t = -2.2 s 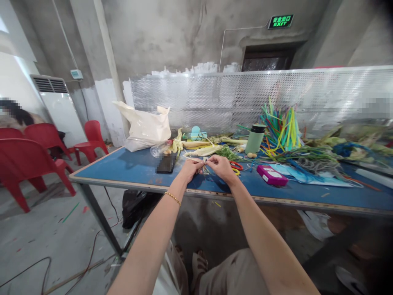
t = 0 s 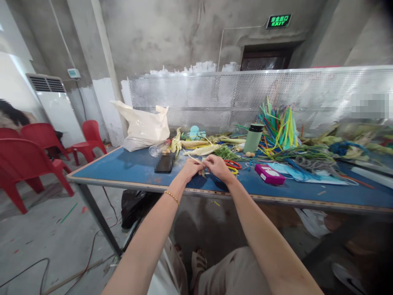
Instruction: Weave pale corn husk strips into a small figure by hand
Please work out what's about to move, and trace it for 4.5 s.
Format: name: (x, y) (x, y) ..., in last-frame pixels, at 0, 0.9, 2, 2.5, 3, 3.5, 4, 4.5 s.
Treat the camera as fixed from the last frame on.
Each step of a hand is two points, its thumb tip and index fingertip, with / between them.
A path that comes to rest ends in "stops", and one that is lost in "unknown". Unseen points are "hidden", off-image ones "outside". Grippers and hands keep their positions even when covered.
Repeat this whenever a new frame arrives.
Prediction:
pale woven corn husk strips: (202, 166) (202, 167) (199, 160) (200, 161) (196, 160) (201, 159) stops
left hand: (208, 167)/(203, 170) (207, 169)/(203, 173) (202, 157)/(199, 159) (204, 160)/(198, 159) (202, 159)/(197, 158) (204, 161)/(199, 158) (207, 163)/(202, 163) (207, 162)/(203, 162)
right hand: (203, 163)/(206, 166) (202, 163)/(202, 166) (201, 163)/(203, 169) (200, 164)/(203, 169) (196, 164)/(201, 170) (204, 155)/(206, 163) stops

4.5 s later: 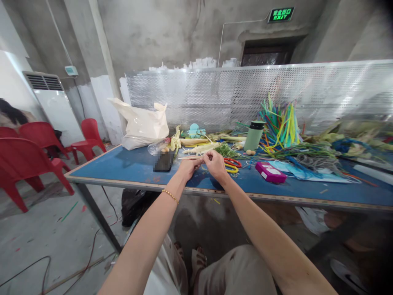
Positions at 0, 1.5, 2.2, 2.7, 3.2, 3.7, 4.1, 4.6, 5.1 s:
left hand: (207, 161)/(203, 160) (206, 159)/(202, 160) (207, 167)/(202, 169) (205, 169)/(204, 167) (208, 167)/(204, 170) (207, 160)/(204, 165) (211, 161)/(206, 165) (206, 158)/(202, 160) (206, 158)/(201, 161)
right hand: (204, 155)/(206, 159) (210, 153)/(211, 157) (200, 159)/(199, 160) (198, 160)/(196, 160) (201, 156)/(199, 156) (202, 155)/(202, 155) (203, 153)/(204, 157) (200, 161)/(200, 156) (202, 159)/(202, 156)

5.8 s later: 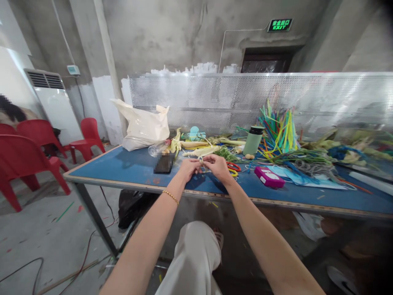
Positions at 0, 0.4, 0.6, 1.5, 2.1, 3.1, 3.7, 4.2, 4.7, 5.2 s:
left hand: (205, 165)/(204, 164) (207, 163)/(203, 164) (206, 163)/(202, 165) (199, 156)/(194, 155) (200, 156)/(195, 156) (205, 163)/(201, 163) (208, 163)/(204, 164) (208, 164)/(203, 165) (209, 165)/(205, 167) (203, 163)/(200, 163)
right hand: (202, 162)/(203, 162) (202, 163)/(202, 162) (202, 163)/(202, 162) (196, 165)/(195, 166) (196, 166)/(197, 164) (207, 156)/(208, 160) (207, 159)/(210, 162) (207, 159)/(209, 161) (207, 160)/(209, 162) (203, 161)/(210, 169)

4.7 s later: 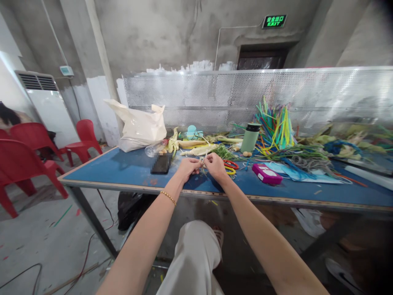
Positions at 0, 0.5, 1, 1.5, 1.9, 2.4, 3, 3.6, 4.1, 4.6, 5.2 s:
left hand: (207, 164)/(203, 166) (200, 162)/(198, 162) (200, 161)/(196, 162) (198, 160)/(194, 163) (199, 161)/(196, 165) (200, 162)/(197, 165) (203, 165)/(200, 167) (204, 166)/(200, 167) (205, 165)/(200, 167) (208, 164)/(201, 167) (203, 164)/(199, 166)

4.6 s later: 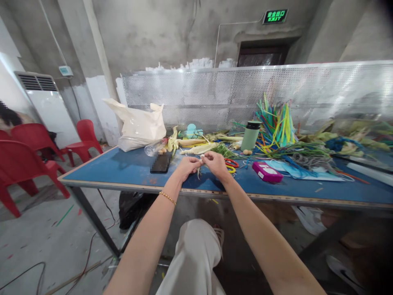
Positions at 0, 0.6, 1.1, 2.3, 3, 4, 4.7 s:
left hand: (207, 163)/(201, 166) (203, 163)/(198, 164) (198, 161)/(193, 163) (198, 161)/(192, 163) (205, 163)/(198, 167) stops

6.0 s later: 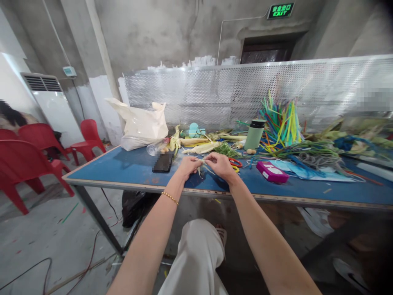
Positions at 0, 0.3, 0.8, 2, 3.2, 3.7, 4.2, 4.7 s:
right hand: (206, 161)/(205, 162) (206, 163)/(204, 164) (200, 163)/(199, 164) (203, 158)/(200, 157) (200, 154)/(205, 161) (200, 154)/(203, 160) (202, 153)/(206, 160) (198, 159)/(199, 161)

